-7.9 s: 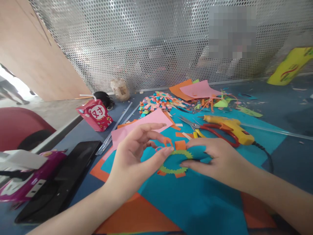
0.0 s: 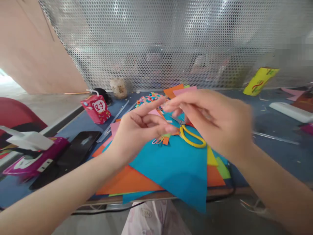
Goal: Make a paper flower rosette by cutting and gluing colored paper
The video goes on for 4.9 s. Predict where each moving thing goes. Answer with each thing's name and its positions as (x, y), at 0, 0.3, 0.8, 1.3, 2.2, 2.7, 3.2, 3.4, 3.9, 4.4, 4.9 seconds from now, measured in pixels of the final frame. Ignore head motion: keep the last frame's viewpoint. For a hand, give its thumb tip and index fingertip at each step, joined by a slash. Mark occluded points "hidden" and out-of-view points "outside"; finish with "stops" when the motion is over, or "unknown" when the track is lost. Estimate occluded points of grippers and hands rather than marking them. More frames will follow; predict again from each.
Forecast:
left hand: (169, 123)/(164, 100) (160, 118)/(159, 108) (164, 132)/(161, 111) (159, 127)/(158, 114) (161, 138)/(168, 118) (161, 130)/(161, 111) (166, 130)/(169, 127) (171, 137)/(169, 125) (155, 121)/(155, 117) (147, 124)/(146, 110) (153, 134)/(159, 118)
right hand: (179, 107)/(169, 106) (168, 122)/(161, 119) (168, 130)/(164, 128) (170, 126)/(170, 123) (168, 134)/(168, 132) (169, 131)/(170, 130) (165, 142)/(165, 134) (164, 143)/(166, 137) (176, 123)/(167, 123) (168, 147)/(160, 129) (169, 136)/(162, 131)

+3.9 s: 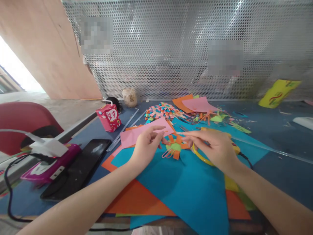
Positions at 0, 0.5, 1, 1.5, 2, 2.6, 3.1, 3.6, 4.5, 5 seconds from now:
paper flower rosette: (176, 147) (176, 147) (174, 144) (178, 142) (180, 136) (184, 130) (182, 130) (185, 127) (192, 122) (189, 123)
large pink paper sheet: (145, 133) (145, 133) (145, 133) (145, 133) (145, 133) (145, 133) (145, 133) (145, 133) (145, 133) (160, 146)
left hand: (167, 133)/(167, 129) (158, 135)/(158, 120) (163, 146)/(171, 129) (168, 143)/(170, 129) (172, 143)/(167, 127) (162, 128)/(161, 114) (157, 122)/(154, 115) (158, 123)/(154, 113) (189, 174)/(191, 152) outside/(205, 178)
right hand: (191, 137)/(181, 137) (180, 162)/(172, 141) (182, 149)/(174, 143) (189, 141)/(185, 127) (183, 141)/(189, 130) (187, 133)/(194, 125) (187, 135)/(190, 122) (189, 131)/(195, 124) (194, 125)/(202, 122) (192, 127)/(200, 122)

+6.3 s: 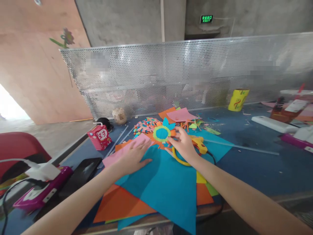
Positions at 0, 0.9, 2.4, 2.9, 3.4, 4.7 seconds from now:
paper flower rosette: (161, 133) (163, 132) (157, 142) (158, 142) (159, 141) (151, 161)
large pink paper sheet: (127, 151) (122, 155) stops
orange paper strip: hidden (153, 162) (140, 139) (141, 142) (137, 138) (145, 144)
yellow hot glue gun: (197, 142) (197, 142) (197, 142) (197, 142) (197, 142) (172, 127)
left hand: (151, 160)/(151, 143) (151, 165)/(154, 146) (146, 140)/(142, 144) (144, 142)/(144, 144) (139, 138)/(136, 142) (142, 140)/(142, 143)
right hand: (168, 137)/(171, 130) (169, 137)/(172, 130) (161, 145)/(166, 138) (161, 144)/(167, 137) (162, 143)/(167, 136) (175, 136)/(182, 130)

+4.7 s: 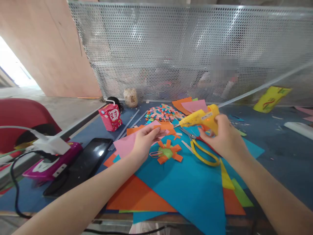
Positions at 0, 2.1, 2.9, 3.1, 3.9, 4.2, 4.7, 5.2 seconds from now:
orange paper strip: (164, 133) (207, 98) (199, 93) (195, 103) (148, 122) (148, 123) (148, 123) (145, 123)
yellow hot glue gun: (203, 118) (218, 134) (220, 137) (221, 139) (221, 146) stops
left hand: (162, 127)/(161, 130) (211, 100)/(208, 99) (204, 94)/(203, 95) (200, 104)/(197, 106) (152, 124)/(151, 123) (153, 124)/(152, 125) (151, 125)/(150, 126) (149, 124)/(148, 124)
right hand: (201, 129)/(212, 123) (212, 135)/(216, 139) (211, 142)/(217, 145) (211, 142)/(217, 147) (169, 154)/(170, 146) (167, 153)/(166, 142) (174, 151)/(165, 147) (173, 157)/(165, 149)

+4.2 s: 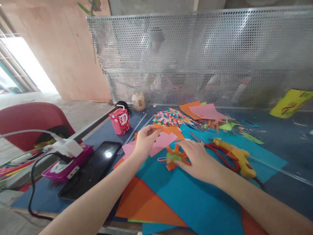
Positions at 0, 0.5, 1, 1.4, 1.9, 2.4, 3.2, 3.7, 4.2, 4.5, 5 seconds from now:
paper flower rosette: (175, 158) (176, 165) (177, 161) (179, 148) (186, 142) (190, 144) (190, 145) (188, 143) (188, 143) (190, 142) (186, 164)
orange paper strip: (156, 128) (156, 128) (154, 128) (150, 125) (153, 126) (161, 131) (163, 134) (166, 135) (167, 136) (168, 134) (167, 157)
left hand: (162, 129)/(161, 130) (160, 130)/(159, 131) (158, 129)/(157, 129) (153, 125)/(151, 126) (153, 126)/(151, 127) (166, 132)/(162, 136) (166, 135)/(163, 140) (166, 135)/(162, 140) (167, 134)/(163, 138) (156, 125)/(164, 126) (171, 151)/(177, 140)
right hand: (176, 160)/(175, 148) (184, 158)/(174, 153) (183, 164)/(174, 156) (190, 141)/(180, 144) (186, 147)/(193, 146) (190, 147)/(202, 150) (189, 149)/(197, 149) (187, 146)/(195, 146) (189, 146)/(194, 145) (189, 144)/(193, 146) (203, 173)/(191, 177)

